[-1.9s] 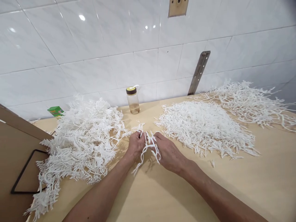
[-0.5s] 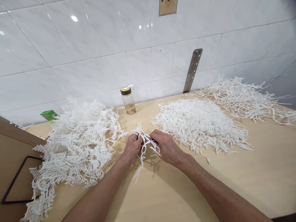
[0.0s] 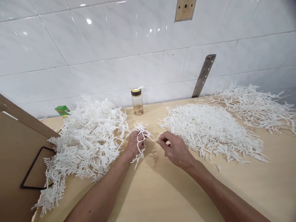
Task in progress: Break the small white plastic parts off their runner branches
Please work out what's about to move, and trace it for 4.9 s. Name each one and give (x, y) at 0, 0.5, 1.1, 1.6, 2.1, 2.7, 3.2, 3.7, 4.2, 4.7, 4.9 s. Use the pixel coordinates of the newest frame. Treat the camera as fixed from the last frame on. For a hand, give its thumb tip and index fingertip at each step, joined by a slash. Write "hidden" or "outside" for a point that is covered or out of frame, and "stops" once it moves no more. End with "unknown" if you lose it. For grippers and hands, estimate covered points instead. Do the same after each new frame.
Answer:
white plastic runner branch: (142, 142) (155, 151) (159, 156) (147, 143) (148, 148) (159, 155) (158, 160) (159, 163) stops
left hand: (150, 132)/(147, 136) (158, 137)/(157, 138) (160, 140)/(158, 142) (150, 134)/(149, 136) (155, 134)/(154, 140) (162, 137)/(152, 146) (165, 142)/(161, 148) (168, 149)/(161, 155) (166, 148)/(161, 145) (162, 141)/(159, 145) (162, 141)/(159, 143)
right hand: (159, 141)/(160, 144) (176, 130)/(177, 132) (178, 127)/(179, 130) (170, 132)/(166, 133) (158, 138)/(154, 139) (171, 136)/(163, 134) (164, 135)/(159, 138) (162, 137)/(158, 139) (164, 134)/(165, 140) stops

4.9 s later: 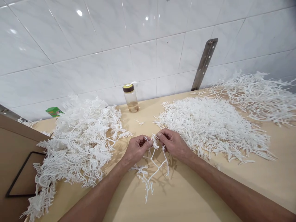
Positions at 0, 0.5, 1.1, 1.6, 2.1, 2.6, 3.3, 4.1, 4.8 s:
white plastic runner branch: (153, 165) (154, 167) (153, 169) (154, 169) (154, 169) (153, 169) (156, 171) stops
left hand: (154, 142)/(153, 143) (155, 142)/(150, 150) (153, 142)/(151, 148) (152, 143)/(151, 147) (153, 143)/(149, 150) (153, 144)/(148, 151) (154, 143)/(153, 147) (152, 144)/(150, 150) (152, 144)/(147, 150)
right hand: (157, 134)/(159, 140) (156, 135)/(156, 140) (155, 139)/(155, 141) (155, 139)/(153, 141) (156, 141)/(154, 143) (157, 142)/(155, 143) (168, 128)/(169, 129) (156, 141)/(155, 144) (157, 139)/(156, 143)

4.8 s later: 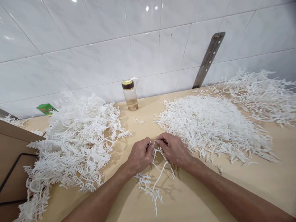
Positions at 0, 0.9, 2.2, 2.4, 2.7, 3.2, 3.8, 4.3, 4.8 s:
left hand: (153, 144)/(148, 151) (152, 142)/(153, 144) (152, 141)/(151, 145) (152, 142)/(152, 145) (154, 144)/(154, 145) (154, 144)/(153, 145) (150, 143)/(149, 147) (152, 142)/(150, 146) (151, 141)/(150, 143)
right hand: (159, 140)/(157, 143) (160, 135)/(158, 133) (186, 118)/(185, 116) (180, 121)/(178, 118) (157, 143)/(155, 144) (158, 143)/(156, 145) (157, 145)/(154, 147) (171, 130)/(171, 132) (154, 145)/(153, 147)

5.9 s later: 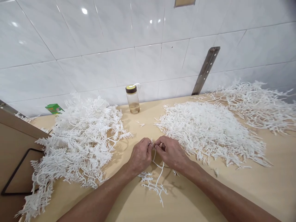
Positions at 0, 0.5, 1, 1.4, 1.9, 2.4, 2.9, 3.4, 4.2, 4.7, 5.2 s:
white plastic runner branch: (157, 175) (157, 173) (157, 167) (156, 170) (157, 171) (157, 171) (155, 170) (154, 160) (156, 167) (154, 163) (153, 168)
left hand: (151, 144)/(149, 151) (154, 148)/(150, 155) (150, 140)/(149, 147) (152, 140)/(151, 147) (152, 141)/(150, 149) (152, 143)/(150, 149) (153, 144)/(153, 147) (149, 138)/(147, 144) (152, 141)/(150, 146) (148, 136)/(146, 142) (144, 131)/(147, 138)
right hand: (158, 146)/(156, 149) (161, 141)/(161, 147) (172, 129)/(170, 127) (155, 143)/(154, 145) (156, 145)/(154, 148) (157, 145)/(154, 148) (157, 144)/(155, 146) (166, 132)/(166, 132) (156, 140)/(156, 145) (165, 133)/(165, 136) (150, 148)/(151, 143)

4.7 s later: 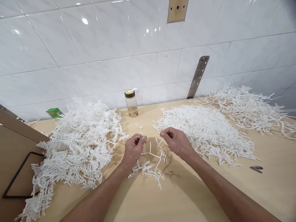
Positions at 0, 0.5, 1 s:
white plastic runner branch: (152, 163) (151, 167) (150, 150)
left hand: (146, 137)/(144, 143) (142, 132)/(145, 139) (156, 143)/(155, 138)
right hand: (162, 134)/(162, 137) (148, 149)/(149, 144) (155, 138)/(155, 140)

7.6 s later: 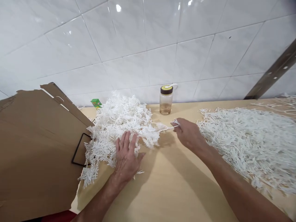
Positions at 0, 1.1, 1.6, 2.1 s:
white plastic runner branch with leafy parts: (152, 133) (169, 144) (202, 163) (218, 143)
left hand: (141, 151)/(137, 135) (151, 125)/(150, 126) (136, 135)/(134, 129) (145, 141)/(146, 130)
right hand: (173, 124)/(175, 130) (161, 129)/(158, 119) (172, 144)/(188, 154) (198, 106)/(198, 121)

